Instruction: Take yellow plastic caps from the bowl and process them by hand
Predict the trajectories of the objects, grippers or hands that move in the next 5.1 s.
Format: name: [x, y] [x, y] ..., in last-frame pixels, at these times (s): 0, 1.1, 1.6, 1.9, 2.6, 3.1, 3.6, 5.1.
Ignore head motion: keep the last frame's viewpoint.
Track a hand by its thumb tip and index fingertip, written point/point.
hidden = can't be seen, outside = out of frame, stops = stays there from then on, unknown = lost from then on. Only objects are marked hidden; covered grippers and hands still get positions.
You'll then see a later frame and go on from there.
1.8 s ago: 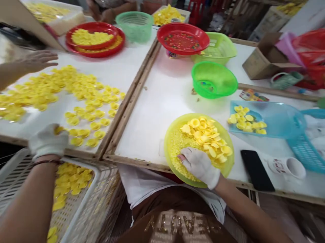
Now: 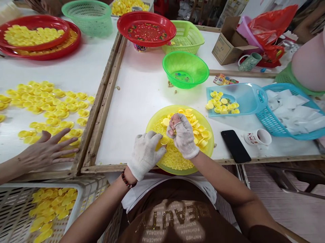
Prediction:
yellow plastic cap: [164, 140] [167, 140] [70, 141] [58, 154] [63, 153] stops
yellow plastic cap: hidden hidden hidden hidden hidden [162, 140] [165, 139] [57, 141]
left hand: [162, 145]/[161, 140] [167, 144]/[163, 140] [80, 140]/[71, 145] [72, 148]/[59, 155] unknown
right hand: [175, 115]/[174, 122] [175, 134]/[172, 136] [162, 157]/[167, 154] [162, 155]/[167, 155] [166, 150]/[170, 153] [172, 116]/[174, 126] [176, 118]/[178, 126] [166, 155]/[171, 155]

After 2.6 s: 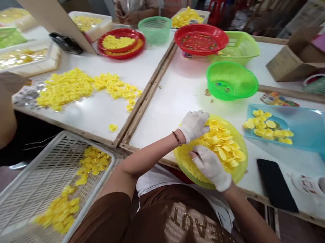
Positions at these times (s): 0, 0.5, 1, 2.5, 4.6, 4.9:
yellow plastic cap: hidden [191, 141] [195, 142] [115, 117] stops
yellow plastic cap: hidden hidden [199, 126] [199, 126] [123, 116] [123, 116]
right hand: [191, 153]/[193, 157] [209, 122]/[207, 132] [212, 125]/[211, 134] [189, 158]/[193, 160] [194, 142]/[189, 142] [188, 159]/[193, 161]

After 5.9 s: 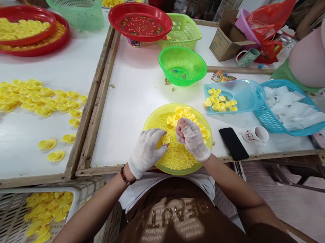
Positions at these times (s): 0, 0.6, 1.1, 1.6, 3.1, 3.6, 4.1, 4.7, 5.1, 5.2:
yellow plastic cap: [166, 140] [160, 140] [51, 124] hidden [62, 130] stops
yellow plastic cap: hidden hidden [165, 125] [154, 139] [166, 141] [45, 109] [49, 115] [53, 121] stops
yellow plastic cap: hidden hidden hidden hidden hidden hidden [156, 140] [159, 135] [161, 132] [161, 132]
left hand: [166, 143]/[166, 135] [161, 143]/[160, 136] [58, 125]/[53, 128] [114, 124]/[113, 121] [167, 145]/[164, 139] [57, 111]/[52, 110] [62, 113]/[49, 121] [160, 128]/[161, 131] [157, 135]/[158, 126] [159, 136]/[158, 129]
right hand: [180, 121]/[181, 131] [177, 141]/[171, 140] [166, 125]/[168, 128] [163, 158]/[167, 154] [178, 121]/[171, 127] [172, 125]/[170, 124] [158, 146]/[158, 138] [164, 155]/[170, 153] [170, 121]/[172, 134] [175, 107]/[171, 122]

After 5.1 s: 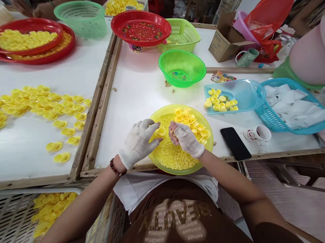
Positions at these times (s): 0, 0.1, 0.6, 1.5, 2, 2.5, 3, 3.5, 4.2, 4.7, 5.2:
yellow plastic cap: [160, 132] [161, 132] [164, 134] [157, 139] [20, 174] [50, 170] stops
yellow plastic cap: hidden hidden hidden hidden [168, 127] [154, 135] [157, 138] [160, 140] [169, 141] [164, 139] [165, 141]
yellow plastic cap: hidden hidden hidden hidden hidden [170, 125] [158, 128] [162, 128] stops
left hand: [158, 136]/[158, 127] [159, 137]/[159, 130] [163, 138]/[161, 132] [158, 143]/[156, 136] [26, 170]/[23, 174] [68, 161]/[58, 155] [156, 143]/[156, 138] [160, 144]/[159, 139] [168, 143]/[167, 138] [164, 143]/[162, 137] [164, 143]/[164, 138]
right hand: [170, 122]/[172, 134] [174, 108]/[171, 122] [179, 105]/[175, 118] [169, 149]/[175, 152] [172, 129]/[171, 131] [176, 127]/[171, 129] [163, 130]/[160, 130] [163, 147]/[172, 153] [181, 116]/[182, 128] [173, 137]/[172, 135] [168, 141]/[168, 138]

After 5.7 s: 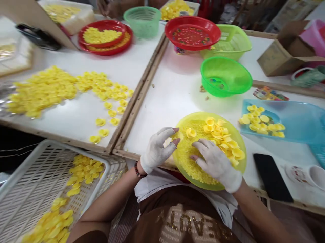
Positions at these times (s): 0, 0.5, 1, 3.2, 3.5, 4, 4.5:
yellow plastic cap: [177, 136] hidden hidden [99, 113] stops
yellow plastic cap: hidden hidden hidden [184, 137] [186, 136] [185, 143] [195, 145]
yellow plastic cap: hidden hidden hidden [203, 129] [192, 129] [197, 127] [197, 127]
right hand: [193, 153]/[193, 150] [193, 140]/[199, 149] [211, 104]/[206, 116] [204, 131]/[205, 132] [198, 136]/[192, 134] [193, 144]/[201, 153] [223, 121]/[212, 135]

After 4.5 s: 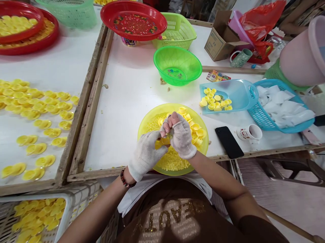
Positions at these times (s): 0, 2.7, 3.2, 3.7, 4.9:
yellow plastic cap: [162, 122] [162, 122] [164, 124] [167, 138] [159, 136]
right hand: [175, 112]/[172, 127] [175, 127]/[169, 132] [160, 149]/[166, 154] [179, 108]/[176, 120] [172, 120]/[171, 121]

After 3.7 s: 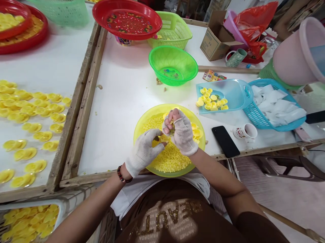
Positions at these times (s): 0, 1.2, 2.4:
yellow plastic cap: [164, 139] [155, 138] outside
yellow plastic cap: hidden [164, 117] [25, 123]
left hand: [164, 142]/[162, 136] [156, 141]/[154, 135] outside
right hand: [174, 109]/[172, 121] [169, 120]/[168, 122] [24, 128]/[17, 124]

